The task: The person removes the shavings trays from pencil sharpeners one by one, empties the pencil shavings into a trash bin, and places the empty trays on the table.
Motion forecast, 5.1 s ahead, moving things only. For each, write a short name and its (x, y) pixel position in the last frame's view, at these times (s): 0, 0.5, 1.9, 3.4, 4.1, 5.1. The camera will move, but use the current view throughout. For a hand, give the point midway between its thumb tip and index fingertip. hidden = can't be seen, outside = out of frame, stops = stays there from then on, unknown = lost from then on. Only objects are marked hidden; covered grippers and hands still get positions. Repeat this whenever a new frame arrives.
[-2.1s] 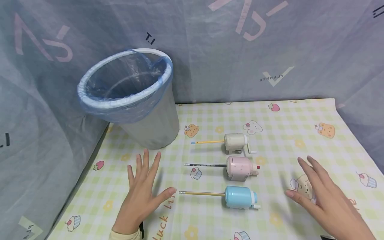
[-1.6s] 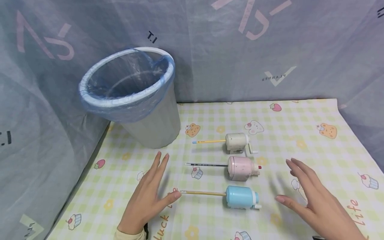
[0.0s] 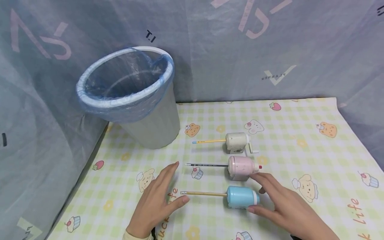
left hand: (185, 178) (186, 178) (208, 196) (217, 191) (211, 188) (206, 187)
right hand: (248, 192) (243, 195) (235, 198) (234, 197) (235, 197) (238, 197)

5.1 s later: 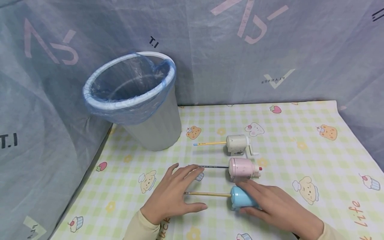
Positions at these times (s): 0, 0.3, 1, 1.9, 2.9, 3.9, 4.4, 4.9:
blue pencil sharpener with yellow pencil: (244, 198) (245, 198) (248, 195) (251, 193) (251, 189) (247, 189) (245, 191) (245, 193)
left hand: (206, 187) (206, 188) (202, 184) (201, 186) (203, 183) (214, 189) (223, 191) (230, 195)
right hand: (238, 197) (239, 197) (241, 194) (244, 193) (245, 190) (240, 189) stops

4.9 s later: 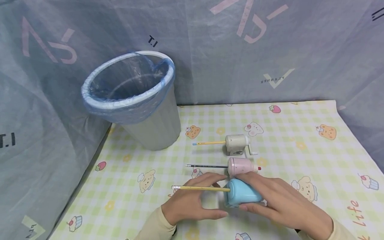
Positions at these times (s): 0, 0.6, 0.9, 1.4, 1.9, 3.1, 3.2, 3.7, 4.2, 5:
left hand: (228, 195) (235, 197) stops

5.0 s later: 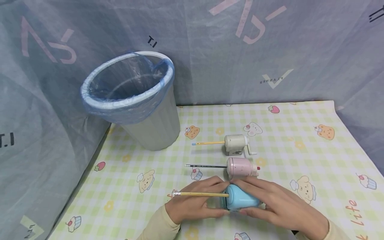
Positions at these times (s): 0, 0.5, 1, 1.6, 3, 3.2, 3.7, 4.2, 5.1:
clear blue shavings tray: (228, 199) (226, 198) (225, 199) (224, 199) (224, 199) (224, 199) (223, 199) (223, 198) (218, 190)
left hand: (232, 199) (227, 201) (227, 201) (227, 201) (225, 201) (225, 201) (224, 202) (223, 201) (212, 194)

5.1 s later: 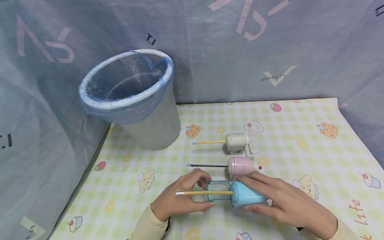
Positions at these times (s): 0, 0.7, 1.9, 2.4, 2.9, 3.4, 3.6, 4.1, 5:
blue pencil sharpener with yellow pencil: (247, 194) (248, 194) (248, 197) (248, 198) (248, 200) stops
clear blue shavings tray: (219, 191) (210, 185) (192, 171) (186, 168) (182, 166) (178, 165) (176, 164) (169, 159) (142, 148)
left hand: (213, 194) (204, 188) (186, 176) (181, 173) (176, 170) (173, 170) (171, 170) (163, 164) (135, 152)
right hand: (241, 193) (242, 195) (242, 197) (243, 201) (244, 203) (244, 205) (243, 205) stops

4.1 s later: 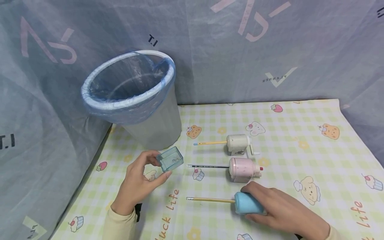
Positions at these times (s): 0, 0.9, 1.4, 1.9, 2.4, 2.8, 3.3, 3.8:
clear blue shavings tray: (170, 159) (144, 148) (107, 129) (87, 97) (82, 65) (78, 42) (67, 24) (88, 29)
left hand: (165, 165) (137, 152) (99, 130) (78, 99) (72, 67) (65, 43) (52, 25) (77, 33)

